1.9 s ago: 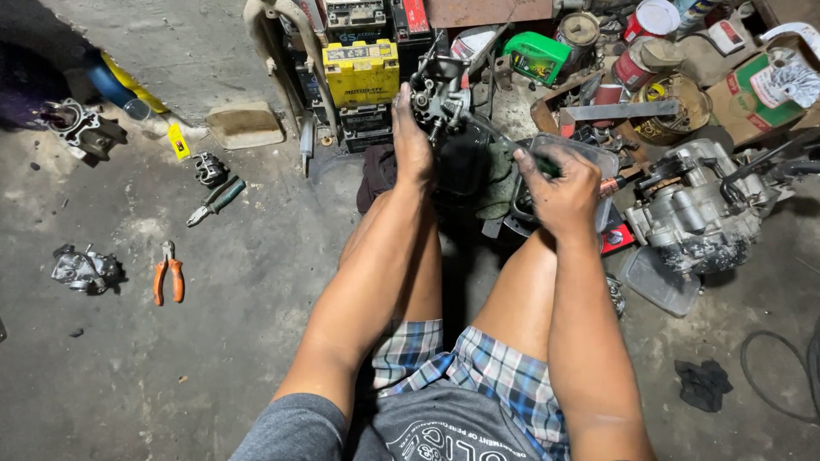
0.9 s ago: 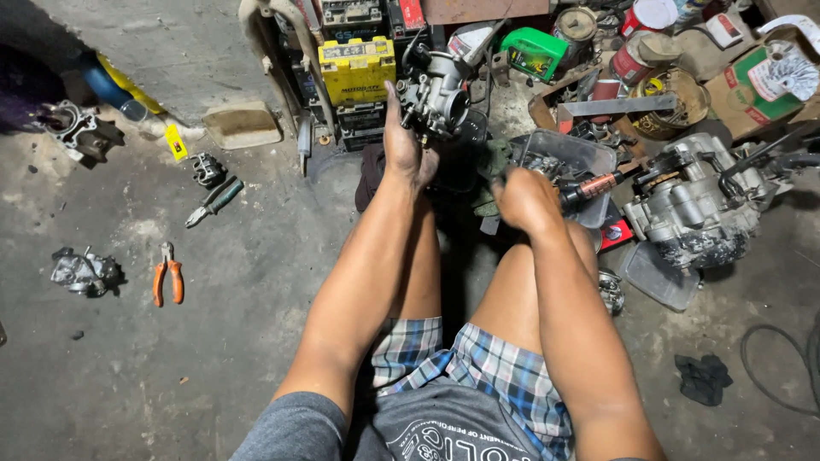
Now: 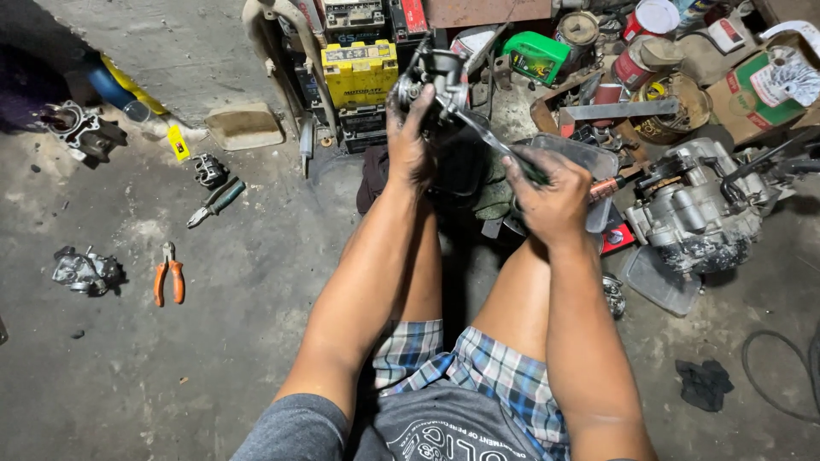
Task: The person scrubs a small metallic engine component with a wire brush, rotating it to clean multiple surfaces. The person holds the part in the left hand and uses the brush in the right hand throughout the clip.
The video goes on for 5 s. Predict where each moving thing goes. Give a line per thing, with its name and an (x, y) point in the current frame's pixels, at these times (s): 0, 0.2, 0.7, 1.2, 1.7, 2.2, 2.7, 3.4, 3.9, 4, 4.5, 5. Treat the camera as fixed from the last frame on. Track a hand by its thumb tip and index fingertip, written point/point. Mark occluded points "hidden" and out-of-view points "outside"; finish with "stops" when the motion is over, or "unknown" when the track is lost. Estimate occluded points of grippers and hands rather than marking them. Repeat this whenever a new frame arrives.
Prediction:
silver metal carburetor body: (433, 87) (425, 81) (437, 84) (444, 97) (449, 94) (464, 94) (431, 95) (426, 90) (432, 85) (430, 87) (460, 111) (456, 111)
green-handled wire brush: (497, 143) (499, 142) (514, 125) (495, 132) (521, 142) (500, 158) (531, 118) (526, 119) (490, 178) (501, 148) (538, 117) (537, 124)
left hand: (428, 95)/(411, 77) (416, 86)/(399, 69) (423, 90)/(413, 73) (451, 100)/(432, 78) (420, 87)/(440, 86) (448, 98)/(447, 97) (390, 65)/(469, 80) (385, 80)/(439, 93) (386, 81)/(442, 74) (386, 81)/(445, 84) (432, 79)/(446, 77) (426, 70)/(456, 98)
right hand: (505, 161)/(511, 151) (513, 161)/(519, 151) (524, 148)/(531, 138) (504, 160)/(512, 149) (530, 157)/(540, 142) (510, 173)/(524, 159) (539, 137)/(534, 149) (535, 143)/(533, 143) (499, 181)/(505, 172) (513, 154)/(519, 154) (562, 131)/(573, 119) (565, 143)/(573, 144)

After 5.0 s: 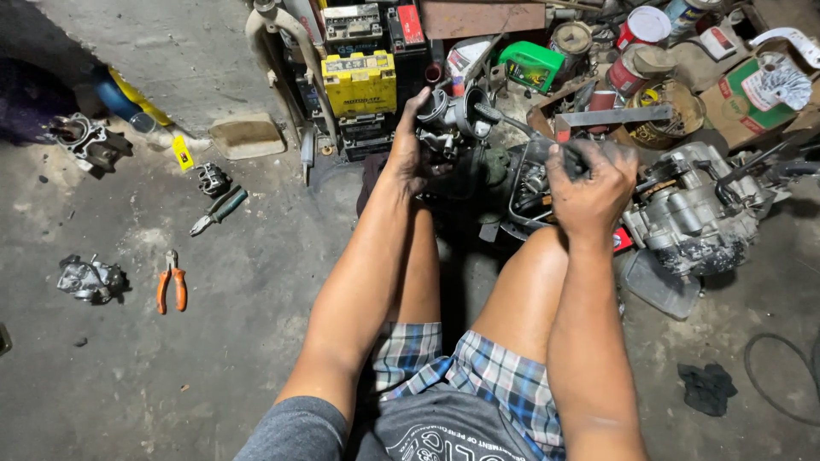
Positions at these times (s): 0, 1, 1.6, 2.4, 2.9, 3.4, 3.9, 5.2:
silver metal carburetor body: (452, 120) (455, 125) (454, 124) (440, 113) (436, 98) (426, 93) (419, 91) (410, 88)
green-handled wire brush: (530, 132) (523, 133) (527, 148) (532, 135) (510, 181) (524, 137) (476, 157) (498, 191)
left hand: (423, 81)/(452, 108) (427, 87)/(460, 115) (423, 89)/(459, 113) (402, 80)/(440, 94) (414, 100)/(420, 90) (405, 95)/(424, 86) (384, 96)/(443, 90) (375, 98)/(425, 84)
right hand: (559, 150)/(566, 151) (543, 148)/(544, 153) (548, 153)/(551, 157) (554, 153)/(556, 158) (517, 194)/(533, 174) (535, 154)/(535, 151) (498, 171)/(509, 159) (505, 198)/(508, 193)

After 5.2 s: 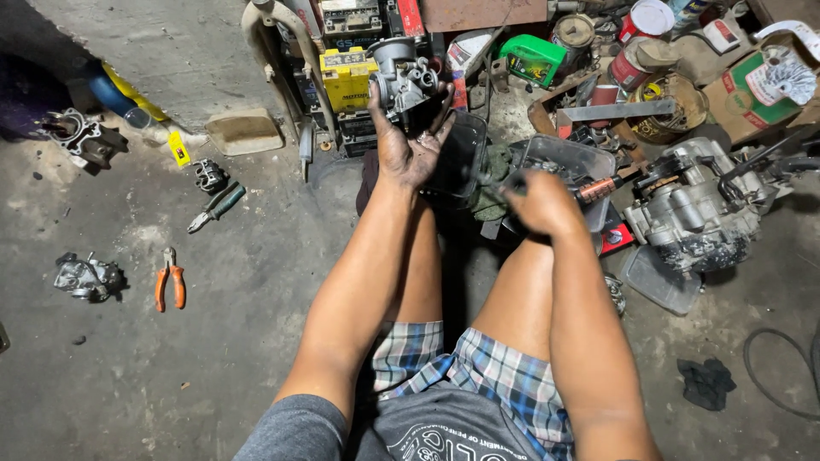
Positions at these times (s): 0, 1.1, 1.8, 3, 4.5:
silver metal carburetor body: (407, 79) (387, 79) (414, 82) (438, 91) (426, 96)
green-handled wire brush: (497, 184) (472, 154) (490, 162) (484, 193) (514, 131)
left hand: (372, 90)/(423, 76) (352, 92)/(409, 73) (422, 90)/(388, 119) (428, 86)/(402, 91) (385, 88)/(437, 85)
right hand: (504, 192)/(508, 187) (490, 170)/(498, 155) (509, 180)/(515, 172) (499, 207)/(502, 192) (527, 149)/(532, 143)

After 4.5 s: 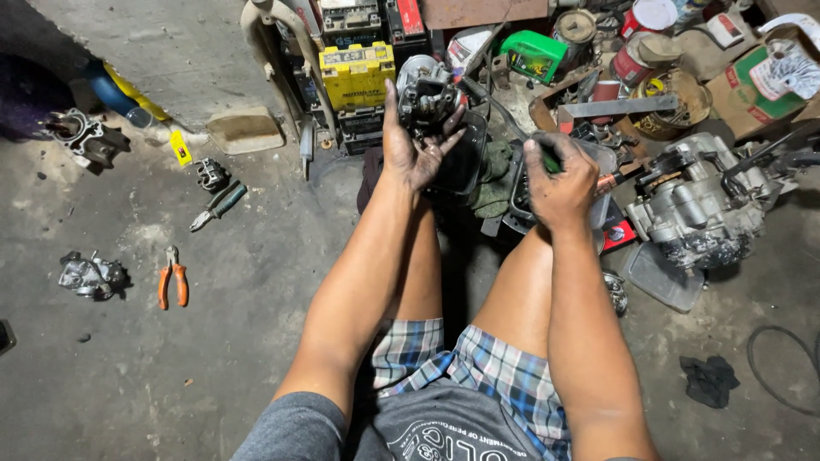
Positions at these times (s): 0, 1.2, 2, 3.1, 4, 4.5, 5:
green-handled wire brush: (515, 128) (496, 136) (508, 136) (503, 143) (499, 144) (499, 143) (488, 145)
left hand: (386, 86)/(438, 83) (427, 87)/(383, 120) (411, 82)/(445, 89) (462, 103)/(380, 108) (418, 85)/(443, 101) (447, 94)/(377, 116) (387, 88)/(437, 94)
right hand: (528, 146)/(533, 141) (510, 155)/(516, 153) (525, 149)/(524, 152) (521, 153)/(526, 155) (518, 157)/(523, 156) (515, 153)/(520, 149) (502, 167)/(507, 152)

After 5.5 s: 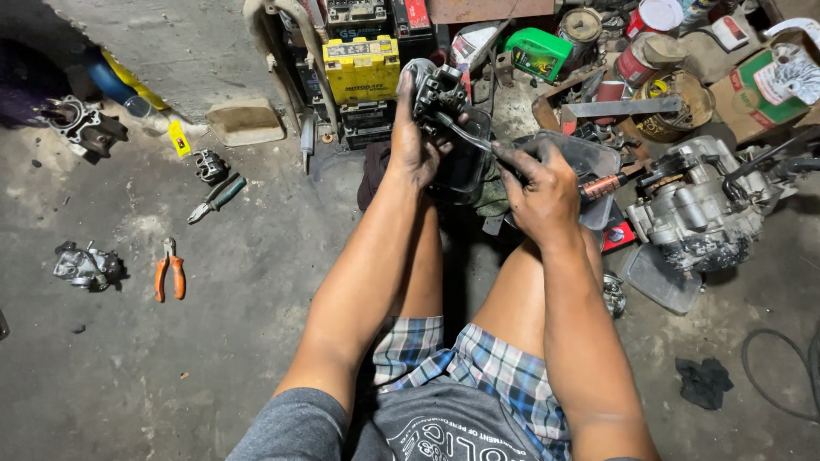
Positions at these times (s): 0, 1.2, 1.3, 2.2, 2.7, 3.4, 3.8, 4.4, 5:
silver metal carburetor body: (434, 93) (429, 95) (430, 95) (436, 97) (441, 99) (453, 109) (453, 108) (452, 105) (438, 96)
green-handled wire brush: (484, 145) (491, 141) (501, 138) (476, 194) (520, 132) (509, 131) (515, 127) (510, 131) (493, 183)
left hand: (405, 76)/(447, 83) (393, 82)/(450, 88) (388, 83)/(449, 98) (398, 83)/(454, 92) (403, 79)/(453, 90) (417, 84)/(465, 100) (421, 83)/(469, 105) (423, 80)/(463, 111) (397, 84)/(454, 94)
right hand: (504, 169)/(500, 147) (511, 164)/(514, 146) (515, 163)/(522, 144) (490, 203)/(488, 189) (532, 147)/(535, 132) (526, 149)/(529, 137) (530, 145)/(532, 132) (527, 150)/(533, 138) (499, 188)/(506, 172)

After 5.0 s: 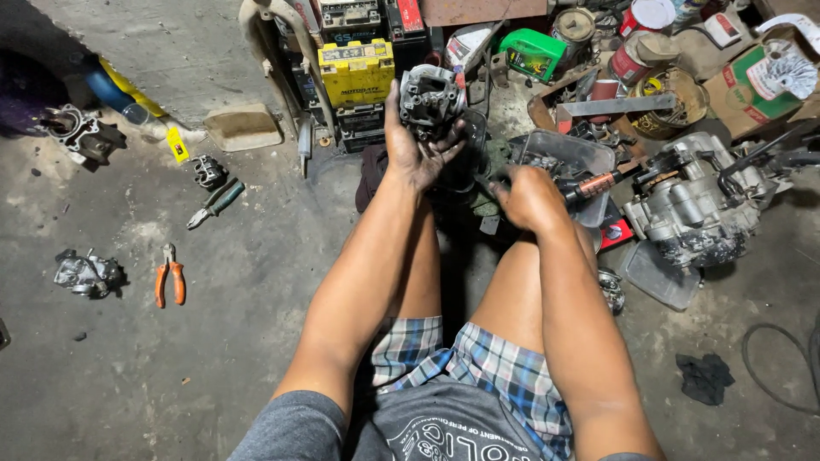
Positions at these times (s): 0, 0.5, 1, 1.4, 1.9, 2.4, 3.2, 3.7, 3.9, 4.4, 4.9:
silver metal carburetor body: (430, 97) (428, 97) (429, 96) (426, 96) (418, 93) (414, 96) (421, 93) (413, 98) (418, 99) (411, 96) (417, 94)
green-handled wire brush: (488, 183) (518, 124) (520, 125) (520, 121) (501, 134) (501, 137) (488, 157) (495, 138) (490, 135) (492, 158) (529, 134)
left hand: (390, 86)/(447, 95) (388, 88)/(445, 94) (390, 87)/(448, 97) (386, 90)/(447, 97) (378, 94)/(438, 95) (384, 99)/(427, 90) (390, 86)/(418, 79) (379, 99)/(420, 93) (384, 94)/(423, 91) (374, 100)/(426, 88) (383, 88)/(420, 85)
right hand: (494, 188)/(501, 171) (530, 146)/(534, 136) (529, 142)/(532, 135) (531, 144)/(537, 134) (517, 152)/(521, 144) (518, 158)/(522, 152) (502, 170)/(504, 161) (508, 156)/(508, 142) (499, 155)/(503, 137) (505, 174)/(504, 158) (536, 151)/(537, 134)

